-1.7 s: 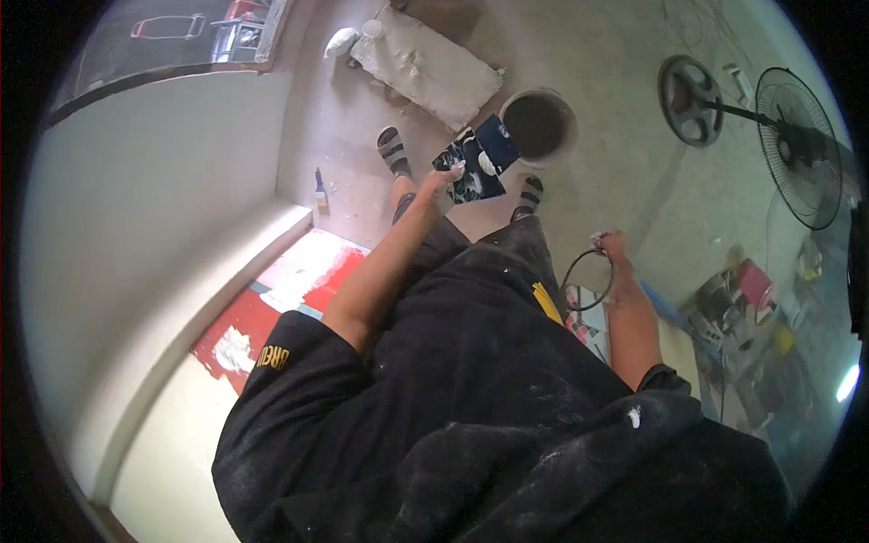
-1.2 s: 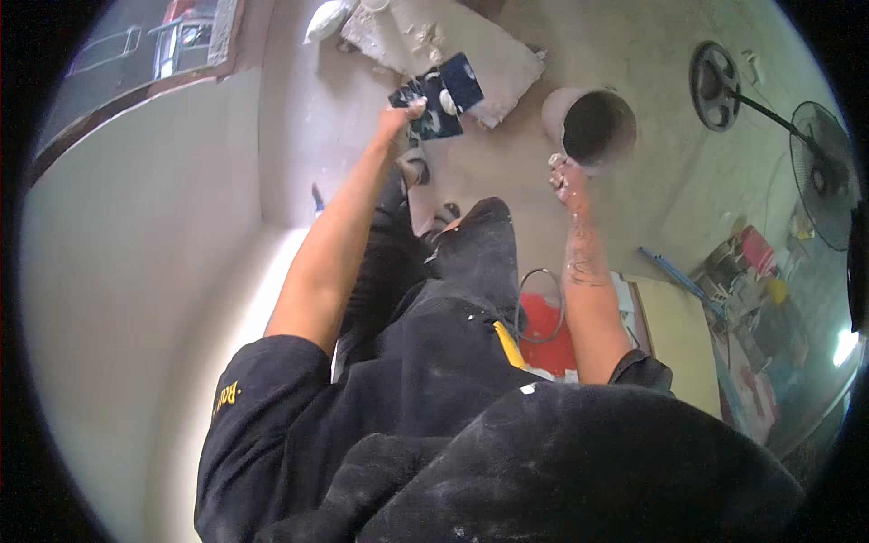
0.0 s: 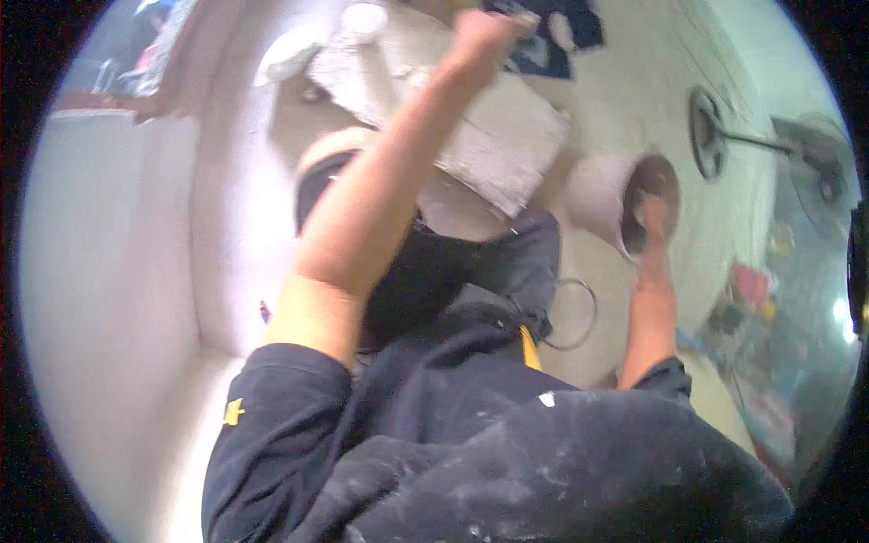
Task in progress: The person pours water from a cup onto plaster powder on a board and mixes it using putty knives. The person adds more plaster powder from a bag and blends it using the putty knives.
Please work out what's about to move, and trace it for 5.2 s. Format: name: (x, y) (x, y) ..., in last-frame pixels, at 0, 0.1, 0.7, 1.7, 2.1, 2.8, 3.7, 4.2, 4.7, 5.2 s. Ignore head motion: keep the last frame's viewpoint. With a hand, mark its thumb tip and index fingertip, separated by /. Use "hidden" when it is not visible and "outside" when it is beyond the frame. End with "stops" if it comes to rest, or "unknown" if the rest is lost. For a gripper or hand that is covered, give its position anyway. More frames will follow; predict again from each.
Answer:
wide dark putty knife: (535, 41) (539, 39) (561, 9) outside outside (468, 23) (463, 12) (462, 15) (450, 11) (449, 8)
smaller blue putty knife: (584, 20) (583, 14) outside outside outside (510, 8) (498, 17) (494, 10) (489, 3) outside
white plastic cup: (363, 23) (363, 23) (356, 12) (624, 104) (714, 183) (629, 229) (663, 171) (466, 102) (444, 85) (442, 80)
left hand: (528, 32)/(518, 34) (528, 21)/(524, 25) outside/(563, 2) outside outside (459, 28)/(470, 20) outside outside outside outside
right hand: (638, 199)/(644, 204) (647, 179)/(649, 186) (381, 39)/(379, 9) (456, 105)/(466, 94) (682, 187)/(690, 187) (624, 223)/(625, 224) (661, 196)/(672, 187) (482, 112)/(487, 102) (462, 92)/(465, 79) (460, 85)/(461, 74)

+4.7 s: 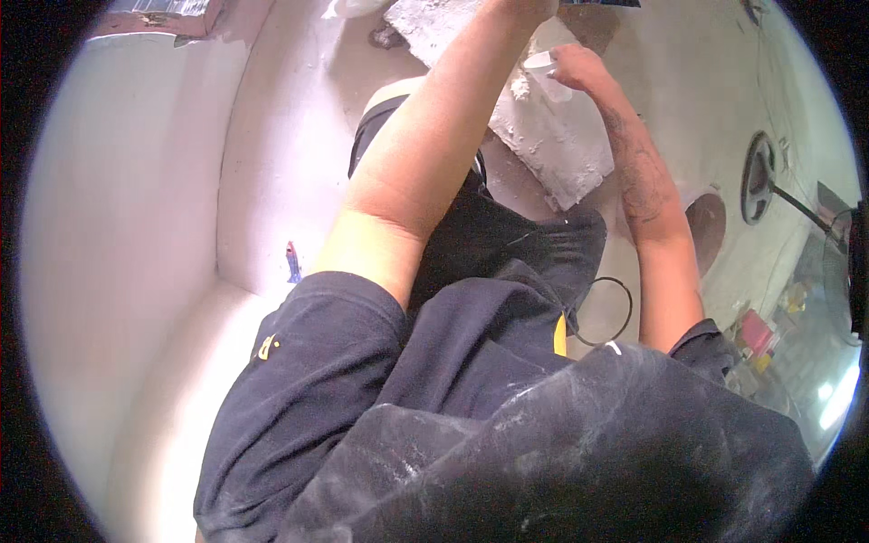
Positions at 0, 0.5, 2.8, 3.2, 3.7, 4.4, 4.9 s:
wide dark putty knife: (584, 3) outside (622, 26) (591, 10) (584, 7) (595, 11) (587, 7)
smaller blue putty knife: (624, 9) (623, 1) (683, 74) (538, 72) (540, 67) (544, 49) (544, 47)
white plastic cup: (542, 67) (539, 60) (644, 84) stops
right hand: (552, 76)/(558, 64) (552, 68)/(554, 57) (690, 74)/(678, 62) (545, 85)/(537, 72) (553, 77)/(547, 77) (553, 56)/(545, 53) (554, 55)/(539, 51)

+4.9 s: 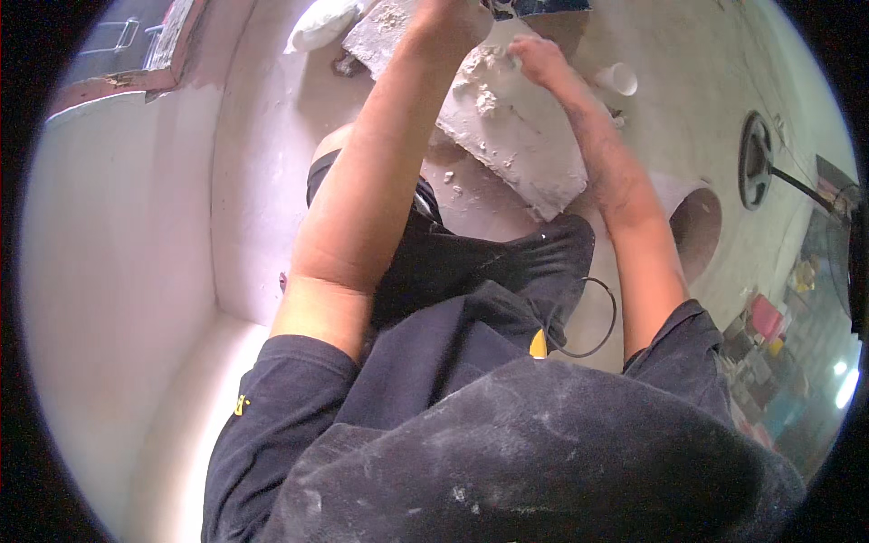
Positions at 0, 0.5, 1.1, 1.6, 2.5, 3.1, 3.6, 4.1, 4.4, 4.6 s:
wide dark putty knife: (539, 7) (528, 11) hidden hidden hidden (475, 9) hidden hidden hidden hidden
smaller blue putty knife: (513, 53) (501, 68) (531, 95) (515, 81) (503, 85) hidden hidden (546, 105) (528, 72) (536, 96)
right hand: (525, 60)/(510, 58) (508, 69)/(501, 68) (546, 103)/(543, 97) (524, 92)/(520, 82) (502, 83)/(498, 86) (462, 45)/(454, 47) (504, 78)/(502, 77) (525, 110)/(521, 101) (532, 83)/(528, 80) (525, 101)/(517, 94)

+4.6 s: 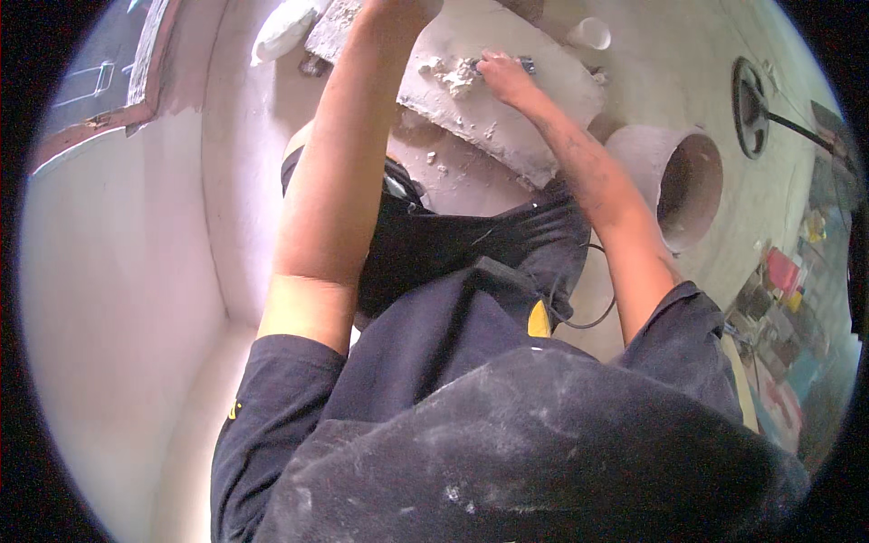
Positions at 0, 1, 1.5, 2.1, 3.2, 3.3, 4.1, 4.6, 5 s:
smaller blue putty knife: (508, 65) (466, 94) (468, 67) (471, 38) hidden hidden (488, 8) (476, 52) (500, 59)
right hand: (497, 72)/(488, 65) (473, 71)/(474, 80) (470, 33)/(472, 25) (473, 39)/(465, 36) outside outside (502, 16)/(497, 13) (488, 59)/(486, 57) (517, 64)/(518, 62)

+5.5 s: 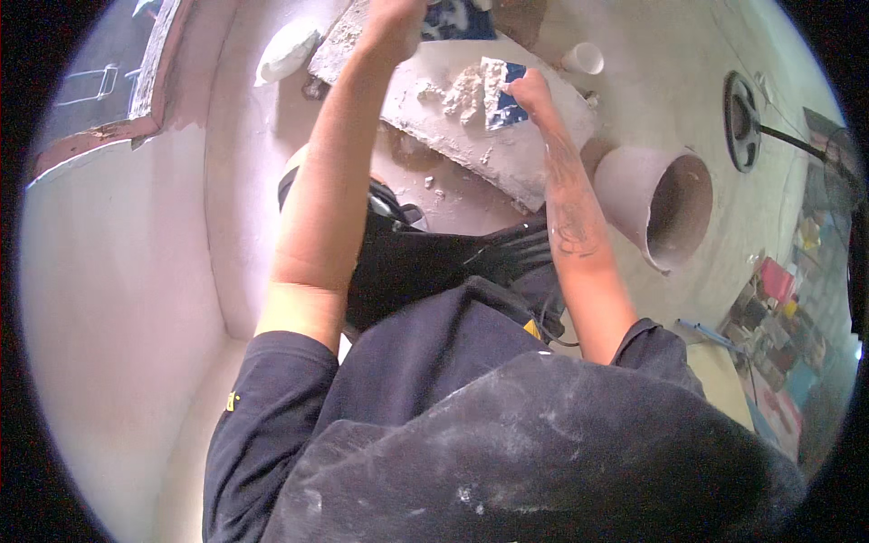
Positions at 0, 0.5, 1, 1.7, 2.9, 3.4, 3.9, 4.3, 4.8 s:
wide dark putty knife: (455, 19) (466, 57) (465, 59) (463, 65) (470, 81) (462, 67) (466, 84) (466, 68) (484, 78)
smaller blue putty knife: (504, 94) (491, 82) (491, 89) (500, 89) (498, 90) (505, 107) (520, 67) (502, 115) (535, 111)
left hand: outside (469, 55)/(460, 53) (458, 53)/(452, 53) (462, 54)/(458, 57) (462, 71)/(460, 63) (458, 53)/(455, 55) (465, 68)/(463, 70) (463, 56)/(457, 60) (473, 68)/(474, 58)
right hand: (506, 87)/(517, 84) (495, 73)/(496, 77) (499, 82)/(503, 82) (508, 97)/(507, 88) (498, 91)/(504, 87) (528, 139)/(521, 112) (533, 90)/(518, 65) (523, 152)/(512, 119) (544, 119)/(545, 101)

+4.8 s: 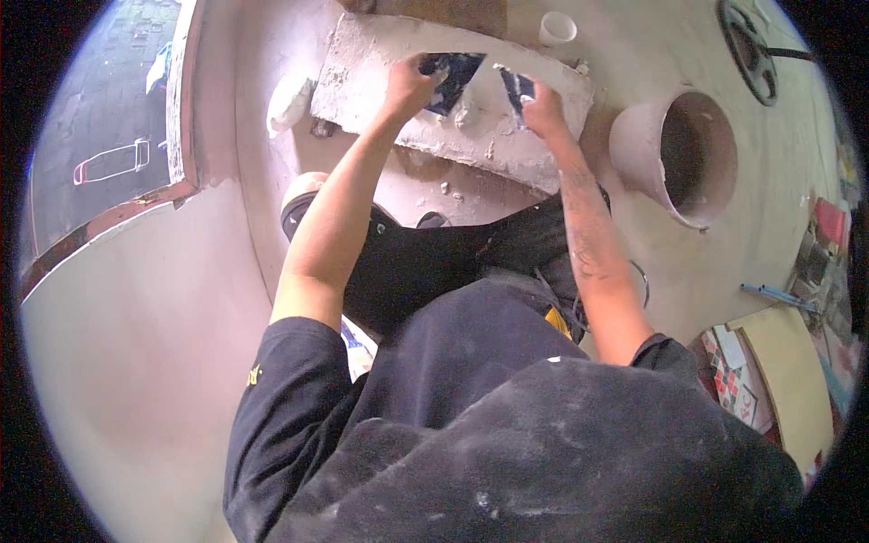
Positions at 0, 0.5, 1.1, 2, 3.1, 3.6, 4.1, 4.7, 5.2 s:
wide dark putty knife: (452, 79) (465, 87) (465, 97) (414, 89) (450, 89) (391, 31) hidden hidden hidden
smaller blue putty knife: (515, 94) (518, 113) (484, 78) (475, 94) (508, 105) (469, 141) (455, 101) (461, 77) (452, 89)
left hand: (437, 73)/(436, 63) (428, 84)/(440, 80) (433, 94)/(440, 92) (400, 83)/(403, 77) (428, 88)/(433, 85) (363, 34)/(362, 33) (343, 24)/(348, 22) stops
right hand: (526, 99)/(521, 81) (548, 134)/(519, 109) (496, 81)/(482, 67) (492, 99)/(486, 92) (520, 116)/(501, 100) (483, 145)/(475, 141) (455, 110)/(447, 106) (468, 83)/(458, 78) (463, 84)/(454, 80)

